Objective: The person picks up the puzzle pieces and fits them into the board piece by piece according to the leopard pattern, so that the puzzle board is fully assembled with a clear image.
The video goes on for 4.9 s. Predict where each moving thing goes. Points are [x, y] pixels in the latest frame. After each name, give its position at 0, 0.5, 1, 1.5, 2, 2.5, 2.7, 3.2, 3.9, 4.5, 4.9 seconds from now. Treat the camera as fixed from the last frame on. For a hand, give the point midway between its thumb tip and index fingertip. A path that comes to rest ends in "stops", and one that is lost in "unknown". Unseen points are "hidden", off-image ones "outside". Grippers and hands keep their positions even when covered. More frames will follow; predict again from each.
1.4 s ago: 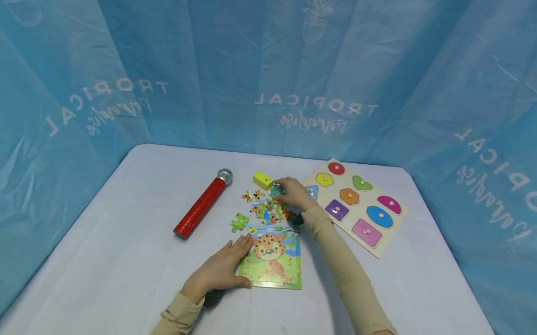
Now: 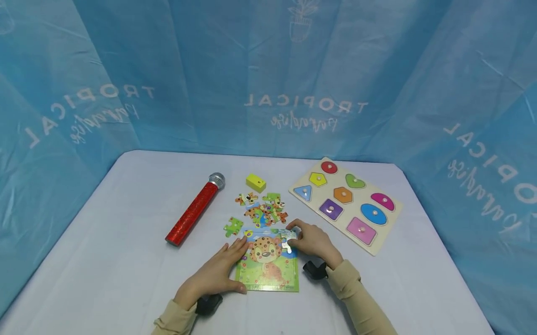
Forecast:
green and blue edge puzzle piece: hidden hidden hidden hidden hidden hidden hidden [264, 211] [271, 213] [283, 261] [285, 260]
right hand: [281, 235] [279, 236] [280, 237] [279, 234] [283, 223] [268, 207] [270, 207] [254, 215] [267, 212] [276, 254] [276, 250]

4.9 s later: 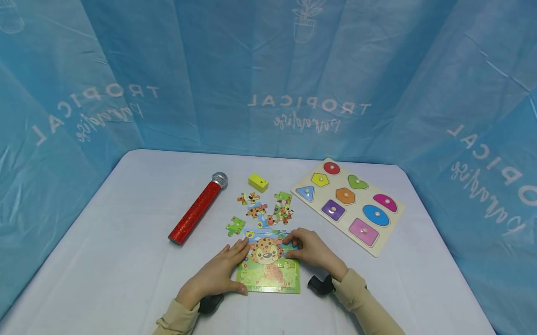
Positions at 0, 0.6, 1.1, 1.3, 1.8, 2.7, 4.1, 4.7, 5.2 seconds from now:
blue sky corner puzzle piece: [265, 221] [265, 221] [264, 222] [266, 221] [275, 222] [286, 219] [259, 244] stops
spotted forehead puzzle piece: [257, 210] [257, 210] [257, 210] [257, 210] [257, 210] [257, 210] [256, 212] [284, 213] [267, 245]
right hand: [278, 250] [278, 227] [260, 218] [262, 219] [274, 224] [278, 217] [251, 210] [279, 211] [263, 241]

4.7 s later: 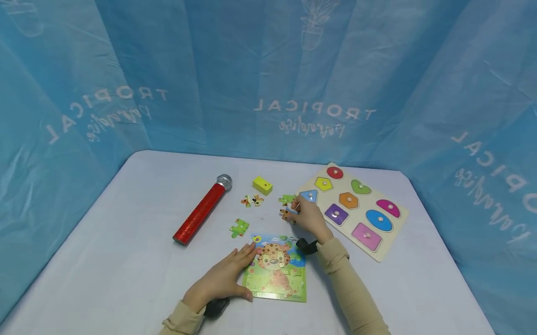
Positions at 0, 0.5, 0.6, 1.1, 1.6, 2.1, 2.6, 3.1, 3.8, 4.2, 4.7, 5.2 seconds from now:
spotted forehead puzzle piece: [288, 215] [270, 246] [272, 247] [273, 248] stops
green tail corner puzzle piece: [287, 200] [287, 200] [287, 200] [287, 200] [287, 200] [287, 200] [288, 201] [293, 207] [316, 242] [309, 257] [293, 276] [293, 283]
right hand: [282, 214] [266, 243] [268, 243] [270, 244] [270, 240] [285, 218] [283, 201] [287, 208] [307, 233] [300, 244] [291, 266] [288, 271]

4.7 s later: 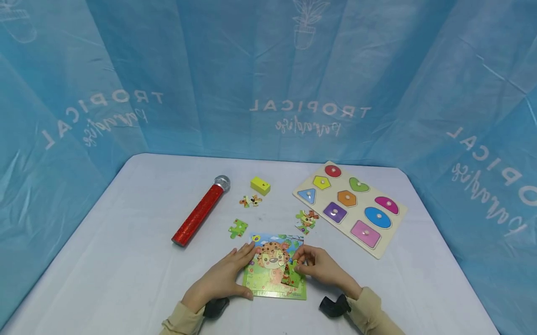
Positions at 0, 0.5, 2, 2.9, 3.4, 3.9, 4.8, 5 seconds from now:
green and orange edge puzzle piece: [306, 223] [306, 223] [310, 229] [265, 257] [259, 261] stops
leopard body puzzle piece: [307, 216] [307, 216] [307, 216] [307, 216] [307, 216] [307, 216] [312, 221] [303, 227]
right hand: [289, 265] [286, 271] [305, 227] [264, 253] [259, 258] [276, 227] [306, 222] [299, 229]

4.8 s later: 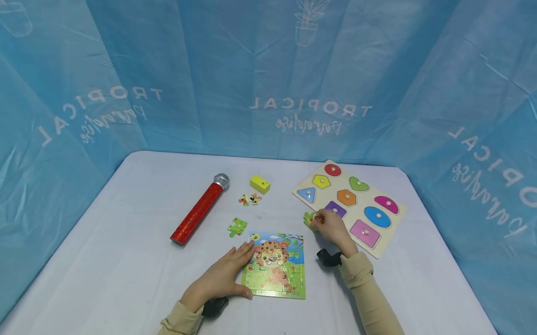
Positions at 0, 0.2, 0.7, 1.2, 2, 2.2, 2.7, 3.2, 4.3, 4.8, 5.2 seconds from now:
leopard body puzzle piece: [312, 221] [303, 227] [275, 274] [274, 283] stops
green grass corner puzzle piece: [237, 227] [237, 227] [237, 227] [237, 227] [237, 227] [237, 227] [237, 227] [238, 227] [265, 227] [284, 238] [258, 274]
right hand: [306, 221] [299, 229] [273, 270] [271, 277] [270, 275] [273, 273] [264, 258] [233, 225] [258, 222] [283, 233] [258, 264]

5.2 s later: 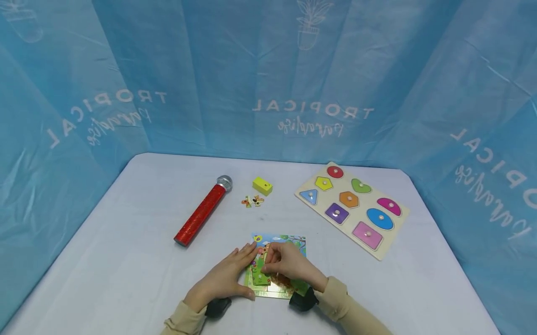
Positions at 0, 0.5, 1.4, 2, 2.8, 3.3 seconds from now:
leopard face puzzle piece: [253, 201] [253, 201] [252, 203] [256, 201] [279, 255] [273, 259]
right hand: [260, 265] [255, 275] [249, 198] [252, 205] [280, 249] [272, 254]

